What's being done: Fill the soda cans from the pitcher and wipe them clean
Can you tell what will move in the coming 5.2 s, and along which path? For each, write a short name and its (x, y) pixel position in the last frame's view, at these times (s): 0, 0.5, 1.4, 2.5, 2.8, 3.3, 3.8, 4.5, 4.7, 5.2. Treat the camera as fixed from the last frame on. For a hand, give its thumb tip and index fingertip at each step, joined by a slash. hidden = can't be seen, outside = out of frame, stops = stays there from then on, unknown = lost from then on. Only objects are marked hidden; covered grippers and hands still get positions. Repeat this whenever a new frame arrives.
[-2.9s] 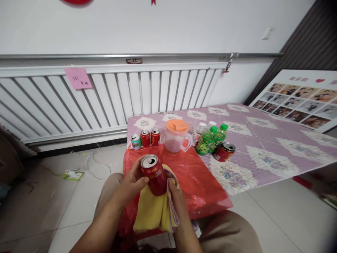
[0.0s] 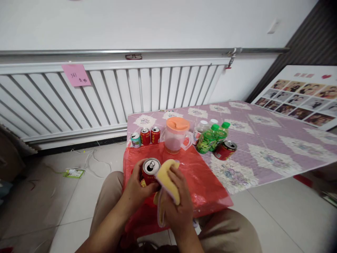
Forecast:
red soda can: (150, 174) (152, 188) (154, 175) (151, 186) (154, 189) (152, 189) (151, 181) (148, 176) (146, 170) (149, 175)
yellow cloth: (167, 186) (168, 196) hidden (167, 192) (171, 190) (162, 178) (168, 186) (168, 206) (157, 211) (160, 216)
left hand: (157, 183)/(148, 160) (151, 205)/(157, 170) (154, 185)/(148, 156) (151, 200)/(154, 169) (151, 205)/(155, 171) (149, 203)/(155, 170) (152, 193)/(153, 167) (150, 182)/(144, 159) (149, 176)/(138, 155) (149, 185)/(146, 159)
right hand: (164, 187)/(168, 171) (165, 181)/(162, 175) unknown

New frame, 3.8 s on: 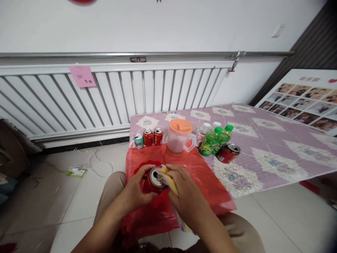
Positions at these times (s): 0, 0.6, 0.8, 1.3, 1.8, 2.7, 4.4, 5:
red soda can: (154, 181) (152, 176) (150, 170) (153, 175) (153, 178) (156, 169) hidden (149, 169)
yellow cloth: (172, 187) (172, 207) (160, 212) (163, 217) (165, 210) (166, 210) (210, 192) (206, 177)
left hand: (156, 193)/(156, 168) (154, 182)/(147, 160) (153, 176)/(142, 156) (153, 185)/(150, 160) (156, 187)/(151, 162) (157, 172)/(152, 152) unknown
right hand: (169, 183)/(161, 172) (166, 175)/(158, 167) (166, 175)/(159, 167) (166, 180)/(157, 176) (168, 176)/(164, 170) (164, 182)/(166, 166) (210, 180)/(223, 168) (203, 171)/(207, 160)

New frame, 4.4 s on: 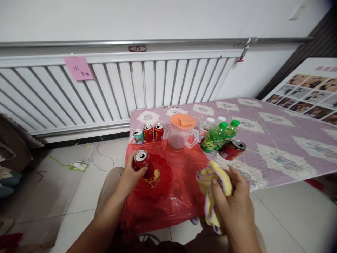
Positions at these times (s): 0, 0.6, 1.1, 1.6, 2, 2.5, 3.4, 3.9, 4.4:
red soda can: hidden (149, 166) (153, 166) (173, 168) (222, 157) (224, 159) (227, 162) (225, 162) (224, 161)
yellow cloth: (213, 191) (209, 175) (197, 185) (205, 187) stops
right hand: (213, 179)/(228, 167) (206, 169)/(210, 158) (181, 177)/(183, 164) unknown

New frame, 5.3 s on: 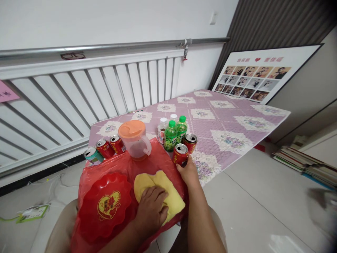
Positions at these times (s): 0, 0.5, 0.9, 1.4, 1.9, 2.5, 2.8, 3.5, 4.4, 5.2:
red soda can: (181, 155) (180, 154) (179, 152) (180, 152) (179, 151) (179, 150) (180, 150) stops
left hand: (163, 206)/(169, 195) (163, 207)/(169, 195) (163, 206)/(169, 195) (163, 206)/(169, 195) (163, 206)/(169, 195) (163, 206)/(169, 195) (163, 206)/(169, 195) (163, 207)/(169, 195) (170, 210)/(168, 192) (115, 149)/(117, 134)
right hand: (177, 163)/(185, 153) (175, 161)/(185, 155) (173, 159)/(185, 155) (177, 160)/(183, 152) (174, 159)/(185, 154) (175, 159)/(185, 153) (175, 158)/(186, 153) (177, 158)/(186, 152) (177, 160)/(181, 160) (174, 162)/(177, 161)

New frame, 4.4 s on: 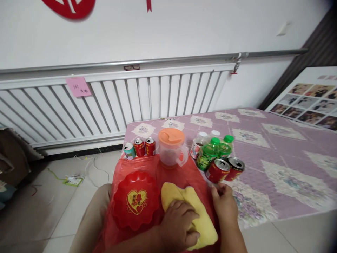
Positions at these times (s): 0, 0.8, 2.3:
red soda can: (150, 146) (150, 146) (135, 183)
left hand: (200, 239)/(199, 217) (149, 151)/(153, 138) (135, 190)/(138, 171)
right hand: (212, 184)/(217, 186) (208, 185)/(211, 185) (208, 186)/(210, 184)

